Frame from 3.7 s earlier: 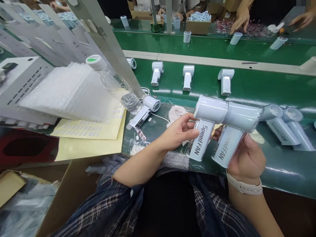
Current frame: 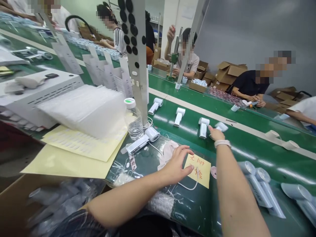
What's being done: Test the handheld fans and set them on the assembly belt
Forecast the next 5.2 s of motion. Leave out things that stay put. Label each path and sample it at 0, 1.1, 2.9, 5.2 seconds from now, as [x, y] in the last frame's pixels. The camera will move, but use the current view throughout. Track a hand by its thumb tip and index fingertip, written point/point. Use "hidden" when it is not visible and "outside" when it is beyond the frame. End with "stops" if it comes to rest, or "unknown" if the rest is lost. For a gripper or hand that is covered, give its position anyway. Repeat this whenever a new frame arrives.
pale blue handheld fan: hidden [176, 151] [163, 143] [181, 150]
pale blue handheld fan: hidden [188, 148] [176, 138] [211, 172]
white charging cable: [188, 188] [175, 205] [170, 178] [160, 153]
left hand: [192, 169]/[194, 157] [164, 147]/[185, 150] [152, 129]/[169, 145] [183, 158]/[188, 153]
right hand: [207, 131]/[210, 130] [183, 184]/[183, 184] [179, 155]/[174, 155] [202, 186]/[201, 171]

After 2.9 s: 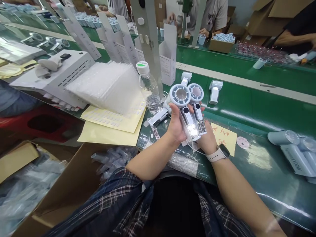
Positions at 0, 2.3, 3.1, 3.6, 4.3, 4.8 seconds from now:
pale blue handheld fan: [184, 111] [207, 116] [215, 123] [215, 123] [216, 123] [223, 131]
pale blue handheld fan: [197, 107] [242, 139] [240, 143] [242, 145] [240, 144] [246, 144]
white charging cable: [192, 146] [180, 124] stops
left hand: [171, 95]/[191, 114] [211, 123]/[215, 121] [224, 149]/[216, 125] [222, 147]/[215, 125] [218, 137]/[214, 125] [222, 140]/[214, 129]
right hand: [200, 126]/[194, 126] [231, 152]/[228, 139] [231, 154]/[229, 141] [230, 155]/[229, 144] [234, 152]/[228, 143] [244, 147]/[237, 142]

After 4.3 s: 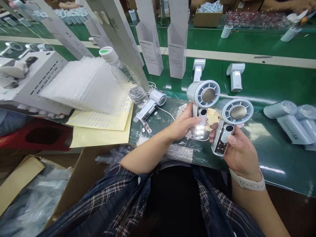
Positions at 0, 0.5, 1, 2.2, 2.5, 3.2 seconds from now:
pale blue handheld fan: [202, 105] [210, 113] [214, 117] [211, 116] [214, 118] [209, 142]
pale blue handheld fan: [230, 124] [237, 122] [243, 125] [244, 126] [242, 126] [249, 150]
left hand: [205, 119]/[203, 108] [208, 123]/[202, 112] [204, 125]/[199, 116] [210, 122]/[212, 112] [209, 126]/[209, 117] [215, 136]/[220, 134]
right hand: [223, 132]/[218, 124] [234, 126]/[227, 123] [249, 127]/[233, 130] [257, 124]/[242, 118] [245, 123]/[238, 116] [221, 152]/[244, 134]

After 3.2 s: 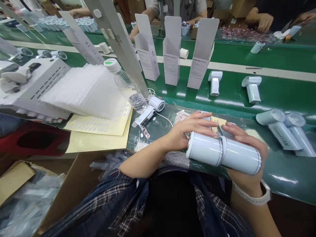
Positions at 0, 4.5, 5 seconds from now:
pale blue handheld fan: [205, 147] [176, 129] [183, 147]
pale blue handheld fan: [241, 155] [218, 125] [218, 125]
white wiping cloth: hidden [199, 118] [203, 128]
left hand: [210, 142]/[215, 140] [182, 147]/[179, 132] [189, 160]/[190, 163]
right hand: [216, 157]/[236, 140] [200, 117]/[199, 117] unknown

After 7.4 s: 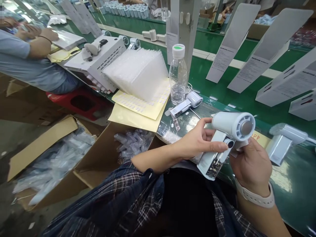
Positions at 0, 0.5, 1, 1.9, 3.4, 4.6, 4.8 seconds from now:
pale blue handheld fan: [226, 140] [222, 138] [224, 141] [224, 135] [237, 141] [233, 107] [230, 106]
pale blue handheld fan: [283, 142] [283, 142] [283, 142] [283, 142] [279, 138] [258, 105] [255, 105]
white wiping cloth: [240, 147] [247, 149] [247, 152] hidden [207, 96] stops
white charging cable: [196, 115] [196, 115] [196, 115] [196, 115] [196, 115] [221, 155] [216, 155]
left hand: [233, 147]/[218, 122] [221, 139]/[229, 151] [230, 153]/[232, 157] [230, 150]/[223, 124] [238, 142]/[226, 128] [224, 91]/[240, 113] [219, 89]/[235, 113]
right hand: [242, 135]/[232, 139] [251, 140]/[242, 135] [249, 144]/[238, 149] [237, 130]/[247, 115] [276, 141]/[303, 140] [233, 146]/[227, 150] [227, 146]/[223, 154]

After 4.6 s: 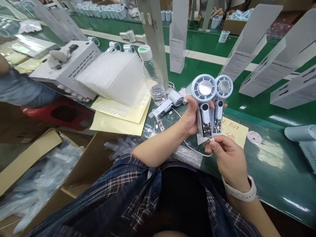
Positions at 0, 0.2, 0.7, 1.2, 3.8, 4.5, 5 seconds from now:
pale blue handheld fan: [204, 104] [201, 103] [201, 106] [200, 112] hidden [211, 114] [222, 131]
pale blue handheld fan: [221, 101] [218, 101] [215, 100] [219, 101] hidden [231, 115] [237, 134]
white charging cable: [198, 152] [195, 152] [201, 157] [196, 154] [183, 115] stops
left hand: [190, 90]/[214, 109] [187, 89]/[209, 109] [183, 93]/[208, 113] [180, 110]/[207, 122] unknown
right hand: [210, 141]/[207, 145] [204, 142]/[204, 150] [208, 141]/[205, 149] [216, 141]/[212, 150] [237, 127]/[242, 136] [235, 125]/[249, 117] [220, 94]/[221, 92]

